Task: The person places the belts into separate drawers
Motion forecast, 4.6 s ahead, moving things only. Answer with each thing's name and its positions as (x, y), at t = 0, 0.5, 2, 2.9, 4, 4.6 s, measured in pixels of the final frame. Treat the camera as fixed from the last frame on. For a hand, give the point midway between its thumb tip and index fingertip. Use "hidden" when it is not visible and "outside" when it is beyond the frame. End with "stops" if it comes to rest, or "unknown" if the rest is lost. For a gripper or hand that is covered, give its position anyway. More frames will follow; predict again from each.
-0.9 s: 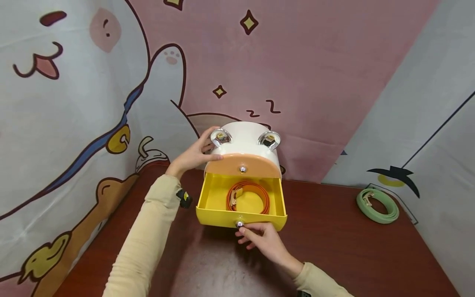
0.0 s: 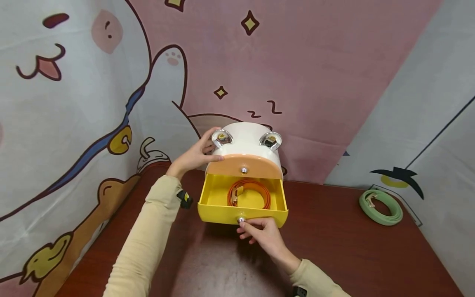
yellow drawer: (242, 204) (242, 201) (243, 191) (244, 188) stops
right hand: (244, 225) (244, 219) (246, 202) (247, 196) (247, 192) (245, 191)

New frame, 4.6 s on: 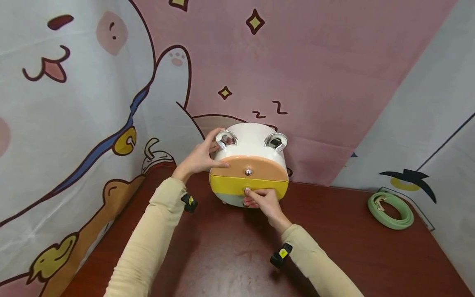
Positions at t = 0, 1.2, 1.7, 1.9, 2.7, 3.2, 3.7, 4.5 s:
pale green drawer: (237, 200) (237, 200) (246, 201) (247, 201) (247, 201) (247, 202) stops
right hand: (250, 193) (253, 206) (250, 207) (249, 206) (249, 205) (248, 208) (248, 211) (249, 217)

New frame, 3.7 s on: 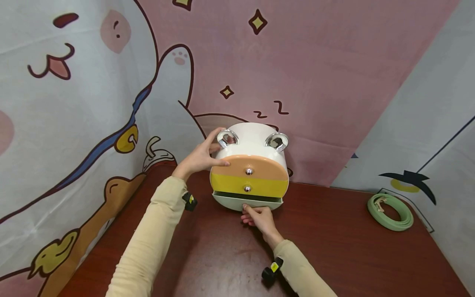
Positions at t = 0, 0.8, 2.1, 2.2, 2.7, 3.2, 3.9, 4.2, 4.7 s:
pale green drawer: (247, 202) (248, 205) (247, 207) (247, 207) (247, 209) (247, 210) (247, 211) stops
right hand: (248, 210) (249, 216) (248, 221) (248, 223) (248, 226) (248, 228) (248, 231) (248, 233) (247, 237)

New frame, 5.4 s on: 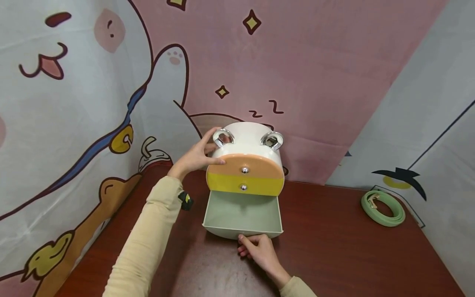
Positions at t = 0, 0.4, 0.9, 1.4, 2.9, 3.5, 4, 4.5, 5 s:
right hand: (244, 241) (243, 245) (255, 253) (276, 249) (332, 228) (362, 221) (374, 215) (388, 213) (402, 211)

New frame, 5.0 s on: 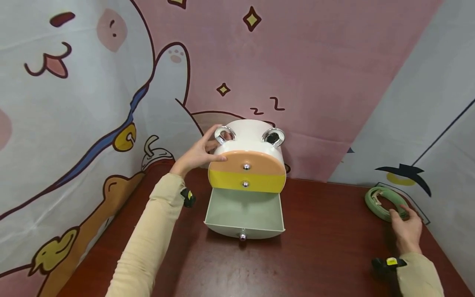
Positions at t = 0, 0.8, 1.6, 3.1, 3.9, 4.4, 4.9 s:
coiled green belt: (387, 203) (385, 203) (372, 207) (344, 210) (329, 208) (322, 208) (316, 206)
right hand: (406, 208) (410, 209) (397, 207) (364, 204) (348, 199) (339, 198) (332, 196)

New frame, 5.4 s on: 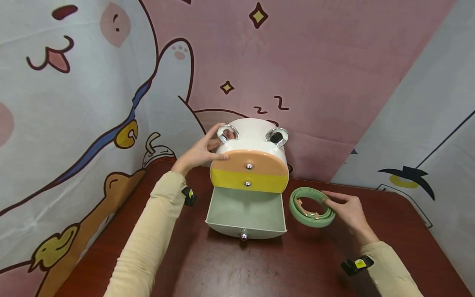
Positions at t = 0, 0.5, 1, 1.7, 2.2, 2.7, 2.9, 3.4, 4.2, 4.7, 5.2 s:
coiled green belt: (312, 207) (305, 208) (292, 210) (279, 209) (269, 210) (262, 209) (259, 209) (254, 208) (246, 212) stops
right hand: (328, 196) (320, 196) (306, 198) (294, 198) (285, 198) (278, 198) (276, 198) (269, 198) (262, 200) stops

